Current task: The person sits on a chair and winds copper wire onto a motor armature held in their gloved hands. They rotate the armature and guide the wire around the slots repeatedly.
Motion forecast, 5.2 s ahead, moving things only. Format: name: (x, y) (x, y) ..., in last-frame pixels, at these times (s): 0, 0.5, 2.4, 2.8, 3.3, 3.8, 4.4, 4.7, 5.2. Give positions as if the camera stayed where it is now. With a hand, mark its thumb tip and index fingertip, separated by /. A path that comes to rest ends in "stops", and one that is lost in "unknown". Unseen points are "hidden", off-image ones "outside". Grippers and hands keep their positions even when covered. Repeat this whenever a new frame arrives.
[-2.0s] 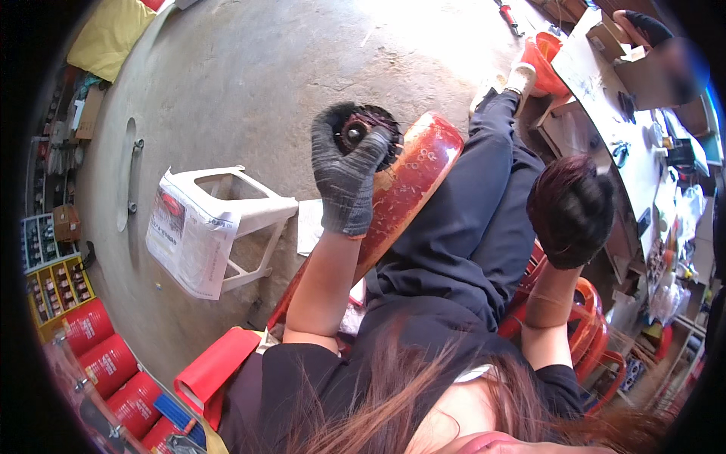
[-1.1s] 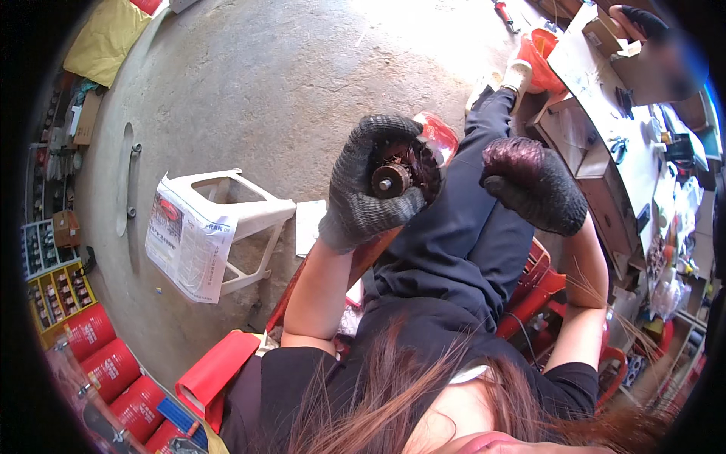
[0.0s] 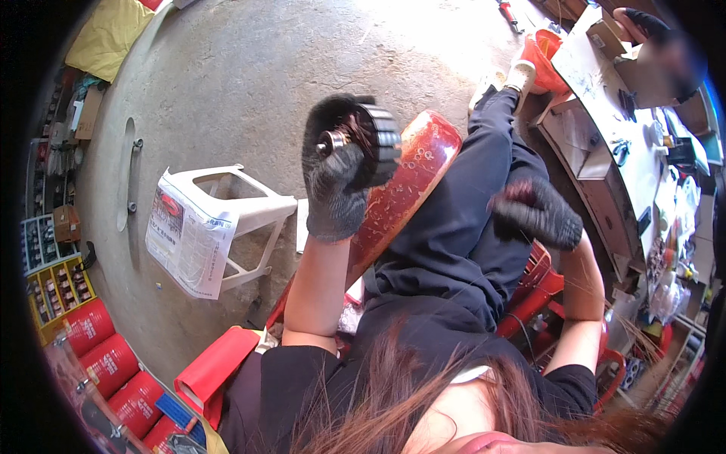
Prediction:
motor armature with copper windings: (364, 142) (385, 135) (397, 158) (411, 169) (436, 199) (441, 207) (446, 223) (440, 210) (437, 203)
coil of copper wire: (522, 195) (539, 234) (546, 119) (529, 118) (513, 127) (515, 113) (528, 121) (510, 136) (502, 139)
left hand: (360, 149)/(367, 107) (401, 146)/(374, 110) (399, 168)/(386, 114) (410, 183)/(416, 120) (443, 229)/(465, 155) (449, 237)/(472, 160) (450, 263)/(480, 176) (446, 242)/(467, 164) (444, 233)/(463, 157)
right hand: (498, 208)/(497, 219) (546, 229)/(522, 201) (527, 95)/(503, 96) (552, 109)/(527, 124) (553, 102)/(534, 113) (574, 89)/(560, 110) (503, 132)/(488, 119) (465, 165)/(470, 140) (466, 176)/(469, 154)

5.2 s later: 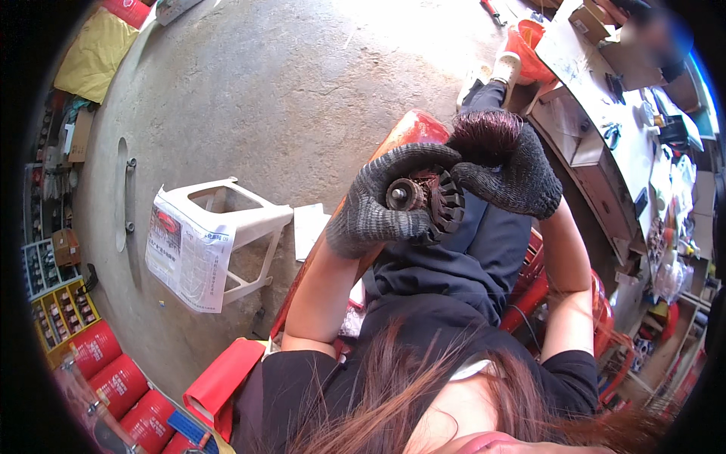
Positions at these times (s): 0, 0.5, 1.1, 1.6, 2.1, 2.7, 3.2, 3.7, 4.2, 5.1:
motor armature with copper windings: (428, 202) (413, 181) (430, 186) (404, 159) (392, 148) (395, 144) (397, 143) (391, 143) (376, 141) (367, 135)
coil of copper wire: (488, 133) (516, 132) (502, 142) (494, 153) (463, 165) (454, 170) (448, 178) (439, 179) (447, 176) (456, 176)
left hand: (436, 231)/(450, 154) (434, 212)/(416, 136) (436, 206)/(430, 134) (409, 171)/(403, 122) (364, 137)/(382, 116) (365, 139)/(386, 113) (375, 146)/(384, 118) (355, 134)/(382, 115) (331, 132)/(389, 111) (321, 131)/(377, 106)
right hand: (455, 172)/(456, 151) (492, 135)/(484, 148) (485, 143)/(479, 165) (493, 144)/(474, 160) (486, 146)/(461, 174) (478, 146)/(447, 185) (419, 194)/(419, 194) (408, 203)/(408, 198) (422, 198)/(415, 199) (432, 187)/(427, 193)

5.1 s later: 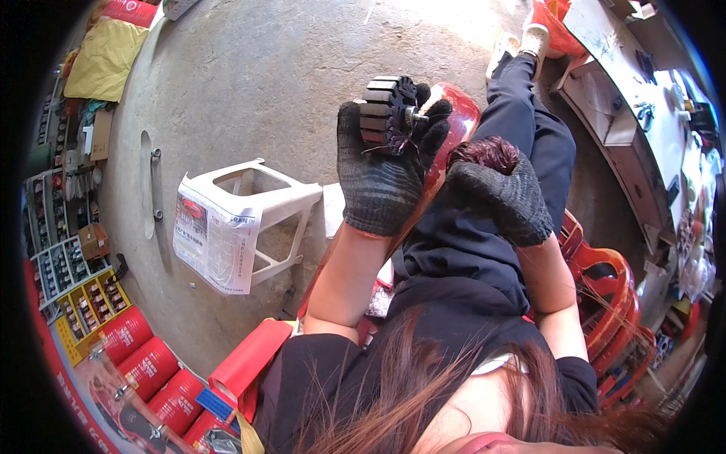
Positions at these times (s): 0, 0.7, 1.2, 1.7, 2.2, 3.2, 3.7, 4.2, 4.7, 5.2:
motor armature with copper windings: (389, 112) (381, 118) (383, 110) (416, 116) (429, 120) (422, 132) stops
coil of copper wire: (485, 155) (494, 125) (542, 121) (499, 124) (508, 120) (495, 129) (503, 133) (510, 141) (511, 145) (535, 152)
left hand: (340, 110)/(398, 81) (332, 113)/(390, 80) (339, 110)/(377, 79) (366, 123)/(386, 80) (416, 133)/(394, 78) (439, 184)/(390, 82) (427, 179)/(393, 80) (418, 185)/(396, 81) (433, 198)/(397, 85) (450, 188)/(399, 86)
right hand: (460, 167)/(455, 173) (463, 129)/(456, 142) (514, 119)/(504, 118) (459, 136)/(452, 123) (474, 127)/(465, 114) (468, 137)/(459, 124) (469, 147)/(466, 128) (470, 160)/(466, 138) (470, 164)/(467, 142) (492, 164)/(488, 147)

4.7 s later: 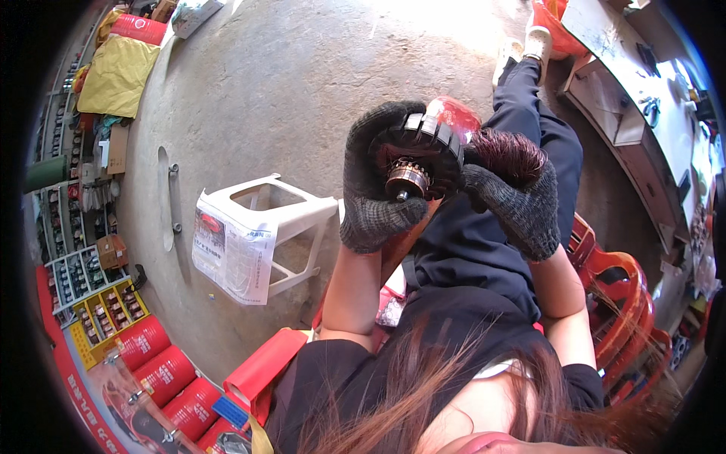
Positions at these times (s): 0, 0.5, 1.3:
coil of copper wire: (506, 155) (526, 162) (504, 150)
left hand: (426, 212)/(392, 105) (445, 202)/(392, 107) (454, 192)/(410, 114)
right hand: (466, 177)/(463, 156) (484, 177)/(479, 160) (470, 170)/(459, 148)

